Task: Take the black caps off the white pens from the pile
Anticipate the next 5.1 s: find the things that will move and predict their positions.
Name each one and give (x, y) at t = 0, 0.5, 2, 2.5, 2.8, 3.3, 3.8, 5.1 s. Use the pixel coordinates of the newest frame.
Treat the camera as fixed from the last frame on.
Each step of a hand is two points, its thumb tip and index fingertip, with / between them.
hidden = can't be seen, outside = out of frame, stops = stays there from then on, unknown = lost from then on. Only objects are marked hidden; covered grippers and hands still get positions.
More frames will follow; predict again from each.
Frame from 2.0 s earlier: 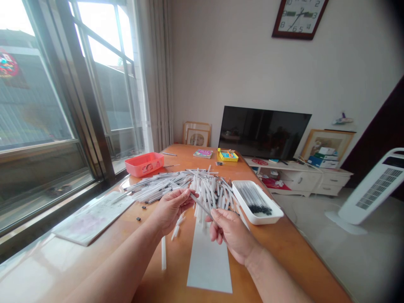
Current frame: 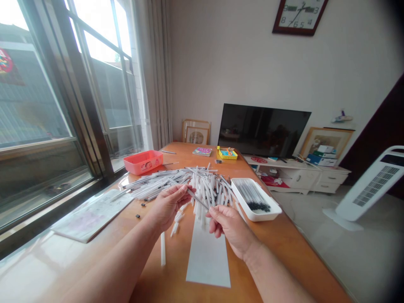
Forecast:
white pen: (201, 204) (201, 215) (225, 199) (219, 203) (219, 202) (219, 202) (219, 201) hidden
left hand: (186, 188)/(191, 189) (192, 193)/(198, 197) (197, 212)/(195, 211) (202, 213)/(201, 212) (202, 210)/(203, 212) (203, 208)/(202, 214) (203, 208)/(204, 214) (183, 186)/(182, 184)
right hand: (213, 207)/(207, 218) (203, 218)/(204, 226) (222, 199)/(222, 200) (218, 202)/(218, 203) (219, 201)/(215, 202) (218, 201)/(214, 201) (217, 201)/(213, 201) (264, 187)/(266, 189)

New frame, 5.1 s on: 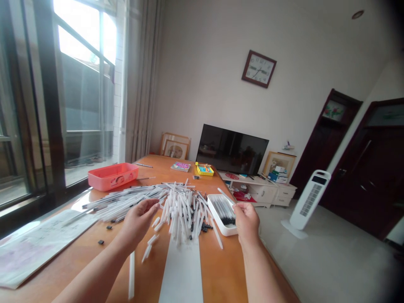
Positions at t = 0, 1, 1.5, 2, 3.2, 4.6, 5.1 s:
thin black ink refill: hidden hidden hidden (202, 204) (201, 211) (196, 218) (195, 218)
left hand: (164, 204)/(161, 202) (150, 202)/(149, 201) (138, 201)/(138, 200) (122, 210)/(124, 205) unknown
right hand: (236, 204)/(237, 205) (230, 215)/(230, 214) (225, 210)/(224, 209) (209, 216)/(208, 219) (206, 219)/(203, 221) (209, 212)/(206, 218) (209, 212)/(206, 218)

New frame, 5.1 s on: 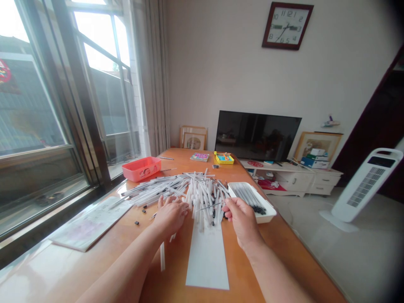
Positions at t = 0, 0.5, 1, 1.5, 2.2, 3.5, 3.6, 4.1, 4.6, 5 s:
white pen: hidden hidden (179, 195) (180, 195) (178, 242) (193, 228) (194, 230) (199, 221) (205, 217) (205, 219)
left hand: (184, 212)/(189, 213) (176, 210)/(182, 208) (181, 199)/(180, 195) (173, 191)/(171, 188) (196, 218)/(203, 207) (196, 210)/(198, 197) (195, 208)/(196, 192) (196, 204)/(198, 199) (164, 192)/(164, 191) (155, 207)/(157, 205)
right hand: (228, 199)/(226, 205) (228, 199)/(225, 205) (230, 199)/(227, 204) (230, 198)/(228, 204) (235, 197)/(232, 203) (208, 214)/(207, 223) (202, 221)/(203, 229) (199, 228)/(200, 234) (206, 224)/(205, 229) (207, 225)/(207, 230)

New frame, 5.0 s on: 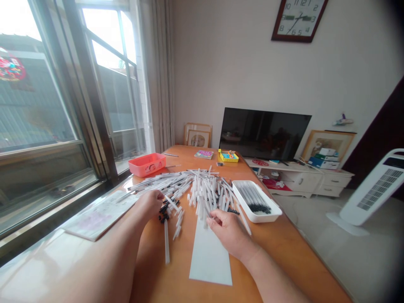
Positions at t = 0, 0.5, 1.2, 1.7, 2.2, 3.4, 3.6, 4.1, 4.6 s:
small black pen cap: hidden hidden (193, 195) (194, 198) (195, 199) (192, 197) (192, 196) (194, 205) (196, 213)
left hand: (159, 202)/(162, 200) (169, 199)/(168, 198) (192, 196)/(193, 195) (194, 198)/(194, 197) (194, 198)/(195, 198) (190, 195)/(192, 194) (189, 195)/(190, 194) (192, 200)/(191, 200) (191, 208)/(192, 208)
right hand: (211, 221)/(211, 226) (210, 222)/(209, 227) (207, 224)/(207, 231) (207, 223)/(209, 231) (208, 221)/(209, 228) (207, 214)/(206, 222) (210, 213)/(209, 219) (217, 215)/(217, 211) (221, 207)/(222, 209)

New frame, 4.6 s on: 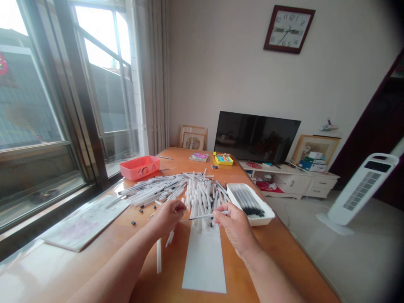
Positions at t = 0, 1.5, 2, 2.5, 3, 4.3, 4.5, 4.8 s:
left hand: (185, 213)/(186, 212) (185, 218)/(191, 220) (191, 216)/(194, 218) (191, 210)/(193, 206) (197, 221)/(200, 218) (184, 213)/(186, 214) (183, 214)/(183, 213) (182, 212)/(181, 213)
right hand: (215, 212)/(216, 213) (219, 212)/(213, 205) (218, 215)/(211, 207) (218, 217)/(219, 219) (222, 209)/(223, 212) (223, 208)/(221, 207) (220, 213)/(220, 211) (224, 216)/(223, 220)

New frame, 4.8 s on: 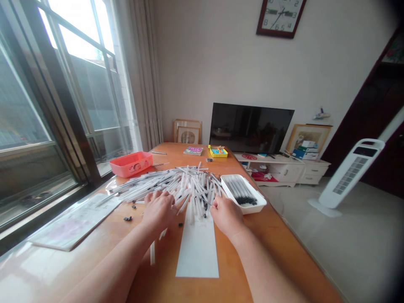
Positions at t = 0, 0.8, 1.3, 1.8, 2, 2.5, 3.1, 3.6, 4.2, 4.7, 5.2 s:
thin black ink refill: hidden hidden (212, 182) (216, 182) (213, 185) (205, 196) (197, 198) hidden hidden hidden hidden
white pen: hidden (169, 198) (178, 200) (183, 236) (184, 236) (186, 232) (189, 222) (186, 219) (193, 216) (201, 215) (194, 211)
small black pen cap: (181, 225) (181, 225) (181, 225) (181, 225) (181, 225) (181, 225) (181, 225) (181, 225) (181, 225) (181, 216) (181, 207)
left hand: (175, 206)/(174, 207) (172, 191)/(170, 191) (174, 192)/(176, 192) (195, 220)/(195, 233) (195, 221)/(200, 228) (194, 219)/(198, 227) (193, 213)/(194, 225) (188, 207)/(196, 206) (187, 200)/(190, 204) (176, 223)/(181, 220) (180, 209)/(179, 207)
right hand: (217, 207)/(216, 211) (215, 206)/(214, 210) (212, 197)/(212, 199) (211, 197)/(210, 199) (208, 199)/(207, 200) (202, 205)/(202, 207) (204, 204)/(199, 204) (212, 196)/(202, 200) (191, 216)/(190, 217) (199, 212)/(199, 216) (198, 216)/(195, 218)

